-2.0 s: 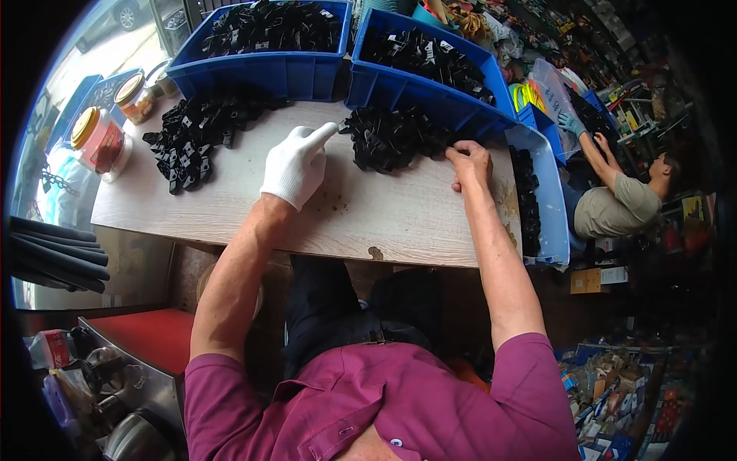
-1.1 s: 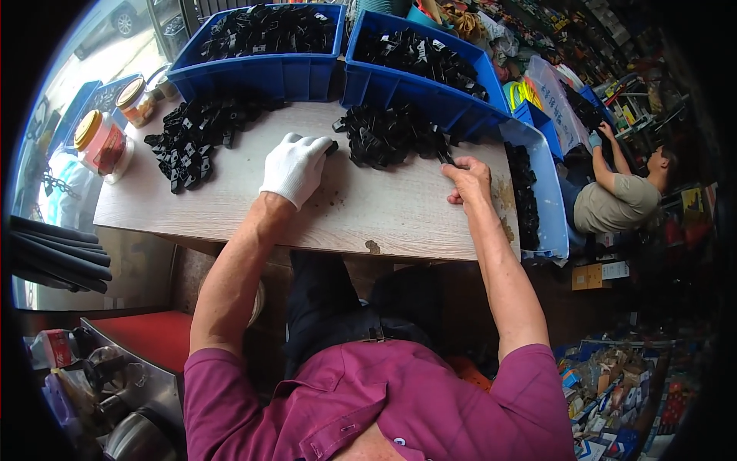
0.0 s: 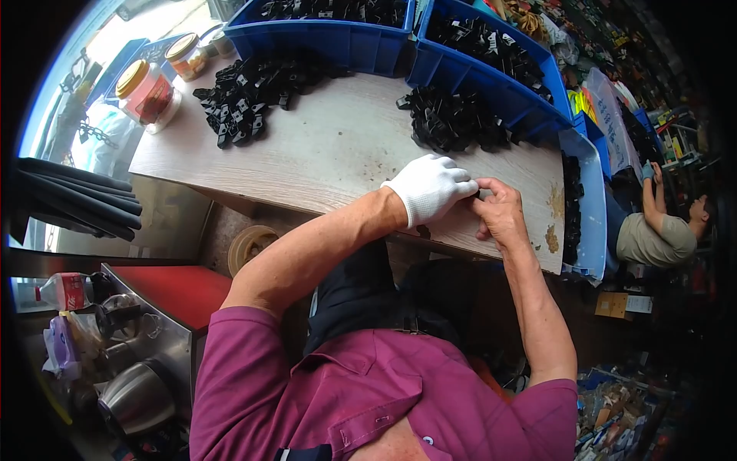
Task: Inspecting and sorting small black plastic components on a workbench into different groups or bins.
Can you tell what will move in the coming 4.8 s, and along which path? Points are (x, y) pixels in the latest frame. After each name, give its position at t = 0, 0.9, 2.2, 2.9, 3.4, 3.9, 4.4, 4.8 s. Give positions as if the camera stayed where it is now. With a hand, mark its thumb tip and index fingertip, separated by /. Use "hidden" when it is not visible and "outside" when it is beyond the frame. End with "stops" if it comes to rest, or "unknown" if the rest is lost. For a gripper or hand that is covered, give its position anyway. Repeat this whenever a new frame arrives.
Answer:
black plastic buckle sleeve: (480, 194) (475, 175) hidden hidden hidden hidden hidden hidden
black plastic insert clip: hidden hidden (354, 115) (349, 114) (417, 154) (469, 185) hidden hidden
black plastic buckle sleeve: hidden hidden (499, 137) (496, 169) (470, 177) (478, 187) stops
left hand: (453, 196)/(471, 185) (303, 105)/(308, 94) (342, 121)/(351, 111) (342, 122)/(345, 104) (406, 161)/(418, 143) (456, 188)/(475, 178) (459, 190)/(477, 181) (450, 195)/(470, 181)
right hand: (468, 200)/(468, 186) (477, 182)/(482, 182) (499, 135)/(501, 143) (496, 177)/(503, 170) (471, 190)/(475, 179) (466, 193)/(468, 183) stops

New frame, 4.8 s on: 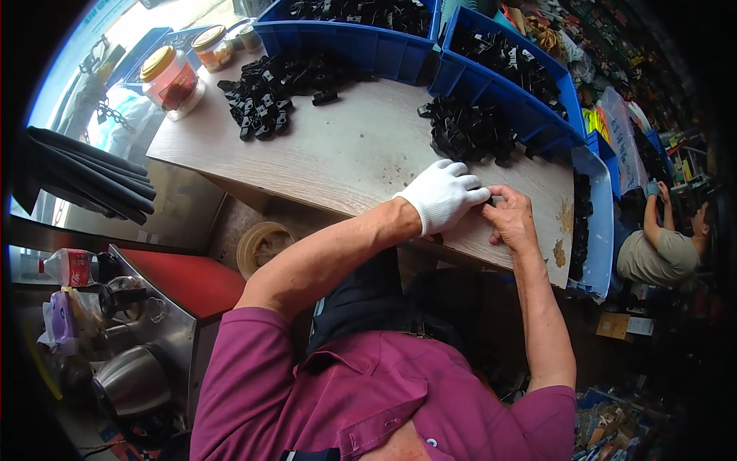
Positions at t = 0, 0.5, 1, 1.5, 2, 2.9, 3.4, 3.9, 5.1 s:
black plastic buckle sleeve: (491, 199) (485, 187) (545, 191) hidden hidden hidden hidden hidden hidden
black plastic insert clip: (325, 98) (337, 99) (348, 100) (416, 141) (417, 138) (411, 136) (493, 199) hidden hidden
black plastic buckle sleeve: (530, 152) (530, 152) (530, 152) (530, 152) (533, 154) (525, 176) (502, 203) (505, 205) (501, 194)
left hand: (465, 204)/(485, 191) (332, 95)/(330, 93) (340, 100)/(336, 91) (399, 146)/(411, 135) (403, 144)/(411, 135) (398, 142)/(406, 128) (479, 197)/(495, 191) (483, 210)/(497, 196) (334, 121)/(349, 107)
right hand: (482, 206)/(480, 193) (483, 197)/(487, 194) (543, 197)/(545, 201) (556, 177)/(557, 184) (535, 146)/(536, 154) (519, 183)/(526, 181) (487, 208)/(490, 199) (496, 211)/(495, 198) (497, 201)/(503, 198)

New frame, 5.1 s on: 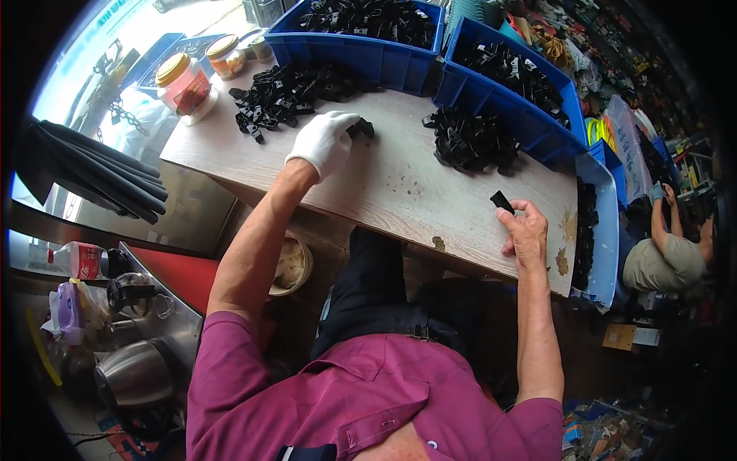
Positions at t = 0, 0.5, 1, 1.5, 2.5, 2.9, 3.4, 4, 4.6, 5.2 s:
black plastic buckle sleeve: (502, 203) (503, 200) (548, 196) hidden hidden hidden hidden hidden hidden hidden
black plastic insert clip: (355, 131) (359, 143) (380, 145) (387, 144) (381, 135) (386, 144) (478, 202) hidden hidden hidden
black plastic buckle sleeve: hidden hidden hidden hidden (514, 175) (513, 175) (486, 205) (493, 211) (487, 211) (488, 199)
left hand: (342, 131)/(356, 117) (347, 142)/(366, 133) (369, 146)/(366, 141) (377, 155)/(385, 140) (372, 135)/(372, 129) (376, 148)/(386, 136) (468, 200)/(482, 193) (469, 213)/(487, 203) (461, 219)/(477, 209) (372, 122)/(377, 111)
right hand: (499, 210)/(505, 207) (501, 208)/(505, 206) (551, 201)/(552, 206) (525, 180)/(531, 187) (516, 181)/(521, 181) (509, 183)/(517, 181) (483, 215)/(482, 204) (485, 219)/(482, 203) (478, 221)/(478, 207) (485, 208)/(491, 205)

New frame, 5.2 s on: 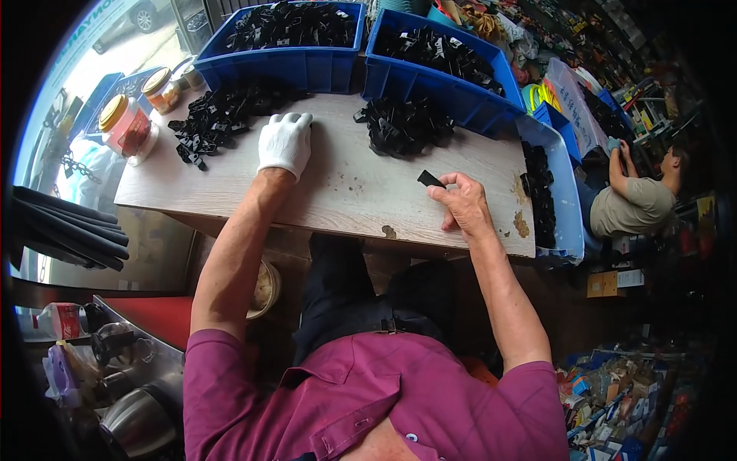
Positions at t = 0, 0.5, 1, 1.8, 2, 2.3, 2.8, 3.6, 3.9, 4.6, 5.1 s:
black plastic buckle sleeve: (431, 180) (461, 169) hidden hidden hidden hidden hidden hidden hidden hidden hidden
black plastic insert clip: (310, 131) (318, 131) (334, 140) (341, 145) (342, 144) (340, 146) (339, 146) (373, 160) (413, 172) hidden hidden
black plastic buckle sleeve: hidden hidden hidden (459, 144) (453, 162) (448, 162) (442, 158) (428, 174) (426, 179) (447, 182) (434, 178)
left hand: (305, 129)/(308, 118) (316, 132)/(316, 125) (323, 148)/(327, 139) (330, 153)/(337, 139) (332, 150)/(338, 140) (331, 152)/(336, 139) (331, 153)/(335, 141) (363, 168)/(368, 151) (400, 176)/(412, 162) (424, 190)/(435, 179) (275, 152)/(267, 139)
right hand: (430, 189)/(436, 185) (464, 174)/(469, 175) (490, 155)/(494, 157) (464, 139)/(463, 155) (461, 152)/(460, 174) (454, 155)/(459, 180) (449, 163)/(458, 162) (429, 182)/(436, 175) (428, 188)/(431, 179) (434, 189)/(433, 179) (433, 186)/(439, 180)

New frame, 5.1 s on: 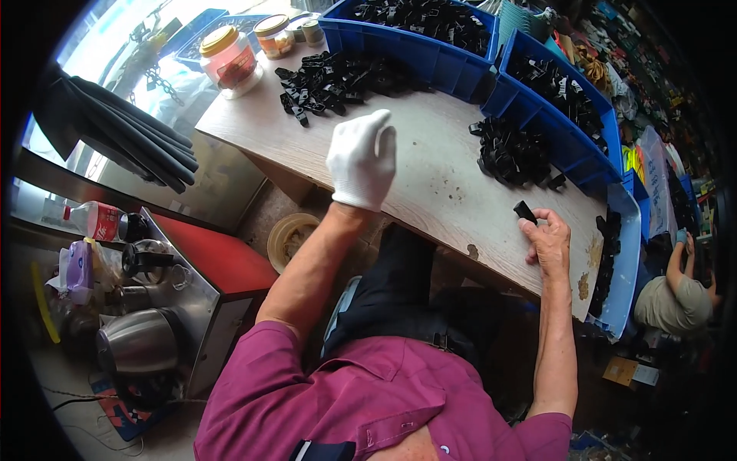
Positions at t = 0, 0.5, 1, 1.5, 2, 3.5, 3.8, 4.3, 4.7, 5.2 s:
black plastic buckle sleeve: (525, 213) (527, 210) (565, 219) hidden hidden hidden hidden hidden hidden hidden
black plastic insert clip: hidden (323, 115) (386, 146) (428, 161) (438, 163) (440, 169) (440, 166) (438, 169) (468, 183) (515, 211)
black plastic buckle sleeve: (556, 181) (556, 181) (556, 181) (556, 181) (556, 181) (556, 194) (555, 190) (533, 206) (533, 201) (524, 216)
left hand: (390, 134)/(386, 119) (320, 113)/(313, 119) (376, 153)/(381, 139) (418, 166)/(425, 157) (426, 170)/(433, 161) (425, 174)/(432, 166) (428, 170)/(431, 166) (427, 172)/(433, 166) (458, 190)/(465, 175) (503, 209)/(517, 203)
right hand: (521, 221)/(528, 216) (523, 217)/(529, 215) (564, 223)/(566, 227) (601, 236)/(612, 237) (592, 228)/(596, 231) (555, 195)/(560, 194) (554, 195)/(555, 197) (541, 205)/(544, 203) (527, 211)/(535, 205) (518, 223)/(519, 211)

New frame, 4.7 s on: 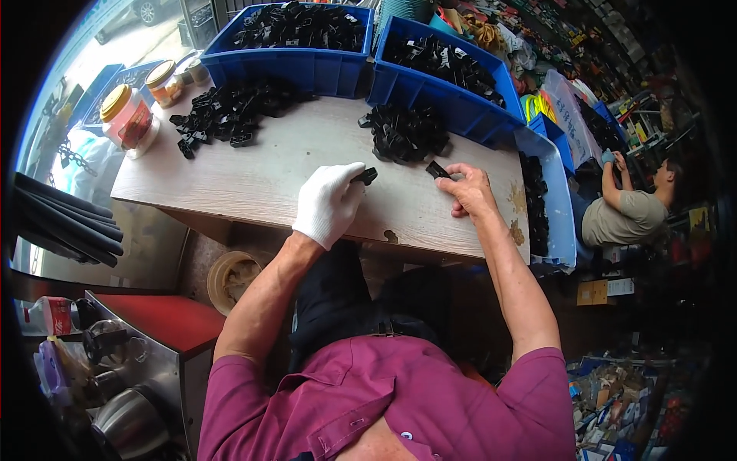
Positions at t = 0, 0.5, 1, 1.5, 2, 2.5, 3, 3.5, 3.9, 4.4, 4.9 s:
black plastic insert clip: (366, 175) (423, 187) hidden hidden hidden hidden hidden hidden hidden hidden hidden
black plastic buckle sleeve: (438, 172) (432, 190) (439, 194) (437, 193) (430, 185) (437, 182) (522, 181) hidden hidden hidden hidden
black plastic insert clip: hidden hidden hidden hidden hidden (260, 128) (309, 149) (345, 155) (343, 152) (390, 153) (381, 171)
black plastic buckle sleeve: hidden hidden hidden hidden hidden hidden hidden hidden (442, 136) (397, 166) (392, 174)
left hand: (359, 186)/(361, 169) (410, 188)/(423, 179) (418, 198)/(431, 188) (414, 200)/(426, 188) (273, 151)/(274, 130) (264, 143)/(271, 130) (299, 157)/(305, 145) (334, 163)/(339, 149) (334, 161)/(338, 149) (390, 160)/(389, 147) (376, 174)/(385, 158)
right hand: (436, 183)/(443, 174) (430, 197)/(428, 185) (433, 200)/(429, 188) (430, 201)/(425, 189) (428, 195)/(435, 188) (438, 189)/(444, 186) (518, 166)/(518, 172) (439, 127)/(442, 134) (440, 129)/(441, 136) (399, 163)/(403, 170) (383, 186)/(386, 174)

